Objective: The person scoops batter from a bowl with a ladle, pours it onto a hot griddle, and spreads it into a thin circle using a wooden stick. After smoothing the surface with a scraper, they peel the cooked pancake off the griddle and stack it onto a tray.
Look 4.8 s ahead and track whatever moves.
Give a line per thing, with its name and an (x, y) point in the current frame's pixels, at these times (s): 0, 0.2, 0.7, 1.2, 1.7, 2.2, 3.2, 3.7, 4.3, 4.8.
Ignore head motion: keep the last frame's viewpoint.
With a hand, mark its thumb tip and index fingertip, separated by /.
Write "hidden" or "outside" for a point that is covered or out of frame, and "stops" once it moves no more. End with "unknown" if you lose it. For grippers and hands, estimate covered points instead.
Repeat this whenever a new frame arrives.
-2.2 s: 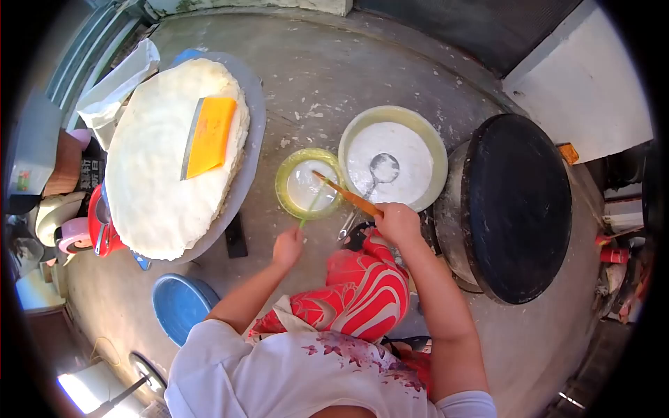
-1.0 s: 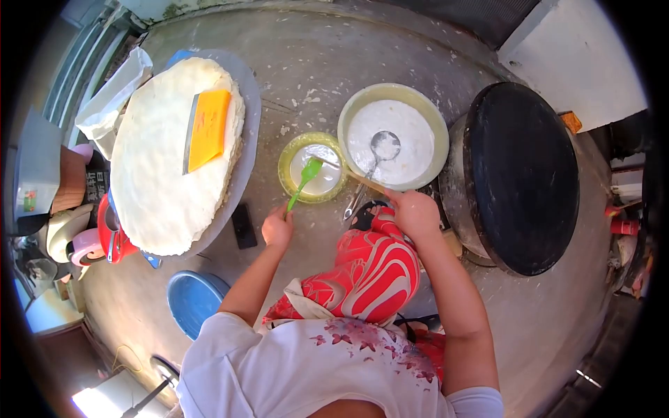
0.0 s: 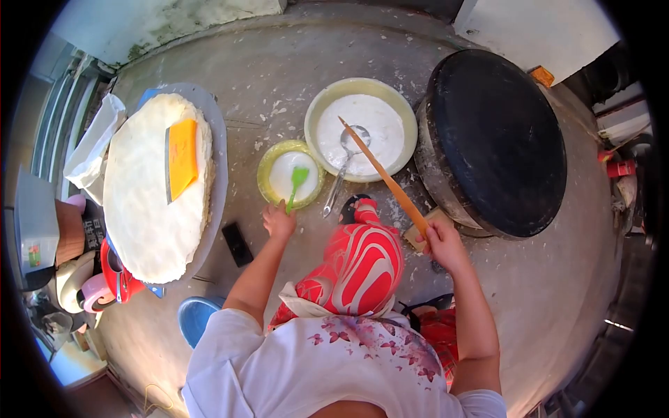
long wooden spreading stick: (386, 177) (414, 189) (458, 193) (452, 195) (457, 189) (457, 189) (456, 188) (468, 182) (473, 182) (464, 185)
metal ladle: (343, 169) (344, 169) (350, 148) (355, 159) (359, 152) (361, 158) (358, 170) (348, 156) (353, 121) (357, 161)
left hand: (290, 209)/(281, 204) (328, 184)/(334, 192) (345, 175)/(346, 183) (338, 173)/(334, 174) (345, 167)/(341, 168) (352, 170)/(358, 176) (354, 178)/(356, 185) (333, 173)/(346, 179) (341, 157)/(342, 151) (344, 176)/(339, 173)
right hand: (428, 230)/(423, 230) (453, 253)/(447, 253) (481, 272)/(474, 268) (480, 278)/(474, 274) (485, 276)/(479, 270) unknown

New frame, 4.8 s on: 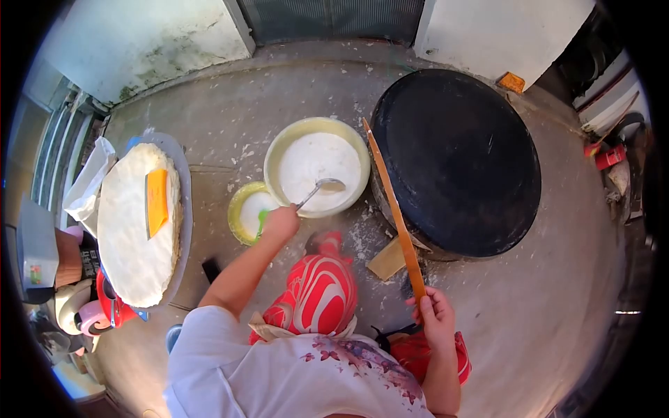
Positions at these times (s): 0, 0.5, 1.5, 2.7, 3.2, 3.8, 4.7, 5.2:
long wooden spreading stick: (397, 213) (398, 213) (418, 219) (465, 185) (438, 159) (449, 161) (436, 122) (423, 133)
metal ladle: (307, 199) (312, 209) (299, 205) (361, 119) (388, 140) (393, 127) (339, 142) (312, 188)
left hand: (292, 213)/(289, 210) (305, 214)/(311, 220) (291, 213)/(301, 216) (347, 140)/(360, 139) (387, 160)/(389, 150) (391, 140)/(392, 134) (325, 167)/(343, 157) (303, 207)/(317, 199)
right hand: (426, 295)/(420, 289) (424, 296)/(419, 289) (427, 308)/(431, 293) (476, 268)/(485, 245) (459, 217)/(463, 195) (470, 222)/(473, 201) (459, 174)/(459, 155) (452, 184)/(453, 165)

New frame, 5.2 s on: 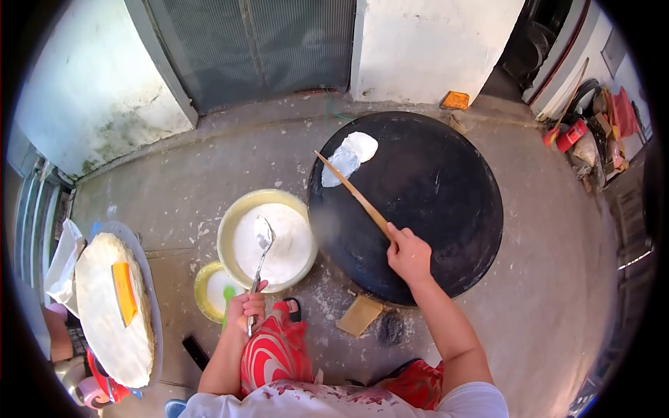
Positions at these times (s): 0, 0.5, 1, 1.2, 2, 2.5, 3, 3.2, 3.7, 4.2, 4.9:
long wooden spreading stick: (358, 195) (396, 165) (374, 168) (409, 163) (400, 163) (452, 170) (431, 184) (465, 180) (480, 199) (486, 197) (456, 190)
metal ladle: (258, 272) (262, 274) (262, 271) (263, 272) (262, 270) (262, 273) (262, 272) (263, 274) (255, 273) (236, 278) (267, 285)
left hand: (253, 292)/(265, 282) (256, 292)/(268, 283) (258, 290)/(268, 281) (257, 293)/(268, 284) (259, 290)/(268, 281) (257, 293)/(267, 283) (258, 287)/(266, 281) (257, 290)/(266, 284) (251, 289)/(261, 284) (228, 299)/(242, 290) (260, 303)/(274, 296)
right hand: (397, 241)/(395, 222) (416, 210)/(419, 193) (400, 222)/(401, 202) (418, 207)/(423, 187) (415, 208)/(424, 188) (454, 220)/(464, 198) (428, 236)/(445, 212) (456, 230)/(469, 208) (471, 247)/(485, 232) (488, 229)/(487, 218) (474, 230)/(471, 222)

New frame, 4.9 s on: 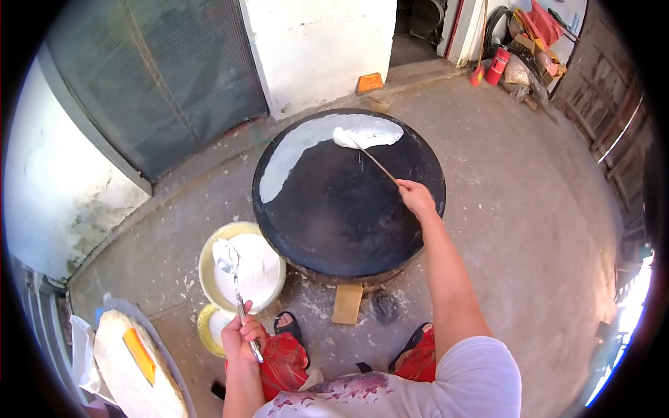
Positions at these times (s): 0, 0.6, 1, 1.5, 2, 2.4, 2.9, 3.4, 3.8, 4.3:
long wooden spreading stick: (373, 160) (350, 170) (339, 176) (352, 177) (320, 207) (319, 221) (318, 267) (262, 225) (268, 234) (289, 261)
metal ladle: (238, 296) (235, 299) (235, 298) (234, 299) (233, 303) (228, 308) (222, 313) (218, 317) (214, 318) (212, 323)
right hand: (405, 186)/(401, 181) (377, 193)/(376, 187) (365, 200)/(363, 194) (376, 205)/(373, 198) (358, 223)/(353, 218) (366, 242)/(360, 234) (363, 314)/(361, 300) (276, 273)/(274, 245) (272, 278)/(275, 250) (289, 305)/(298, 277)

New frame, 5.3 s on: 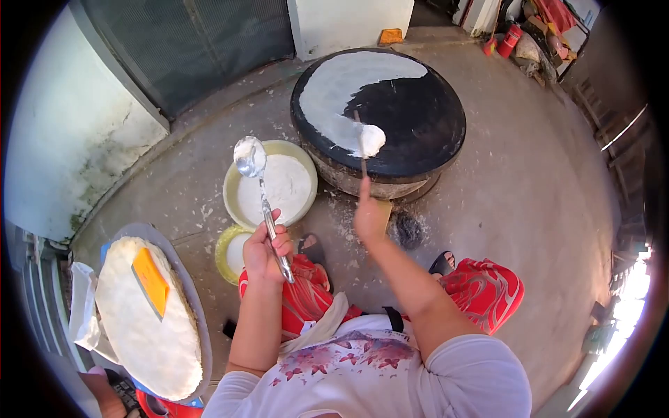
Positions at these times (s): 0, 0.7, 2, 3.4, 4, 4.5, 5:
long wooden spreading stick: (363, 157) (387, 166) (444, 155) (441, 81) (446, 73) (446, 98) (438, 105)
metal ladle: (266, 206) (267, 206) (293, 193) (314, 161) (316, 159) (311, 165) (299, 175)
left hand: (263, 223)/(277, 212) (265, 220)/(277, 211) (290, 205)/(300, 196) (313, 176)/(322, 169) (314, 174)/(322, 167) (309, 181)/(318, 174) (296, 192)/(306, 183)
right hand: (365, 210)/(368, 180) (399, 217)/(397, 188) (470, 195)/(466, 179) (465, 109)/(457, 97) (459, 97)/(456, 91) (453, 115)/(448, 111) (449, 127)/(445, 123)

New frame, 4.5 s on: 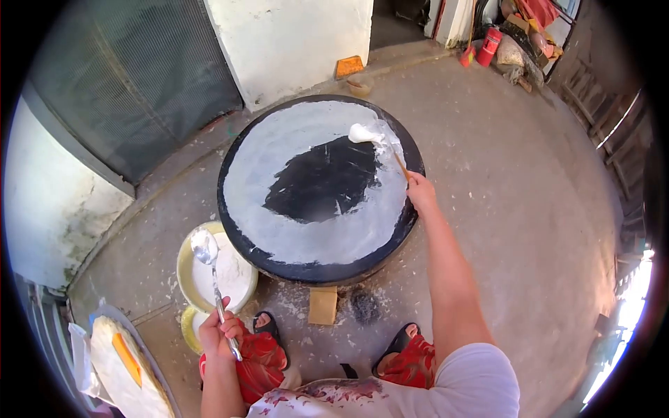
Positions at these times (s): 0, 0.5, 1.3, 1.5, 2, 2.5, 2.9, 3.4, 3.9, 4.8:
long wooden spreading stick: (397, 158) (383, 173) (315, 192) (324, 187) (299, 214) (273, 239) (299, 232) (349, 196) (361, 205) (396, 188)
metal ladle: (216, 291) (206, 302) (200, 306) (199, 307) (198, 310) (199, 314) (199, 315) (201, 315) (203, 312) (209, 310)
left hand: (215, 308)/(224, 299) (205, 319)/(213, 309) unknown
right hand: (406, 181)/(401, 175) (397, 202)/(394, 195) (344, 213)/(340, 205) (345, 209)/(345, 203) (331, 229)/(326, 223) (312, 273)/(303, 258) (332, 274)/(326, 254) (372, 243)/(372, 224) (373, 252)/(374, 232) (413, 221)/(410, 211)

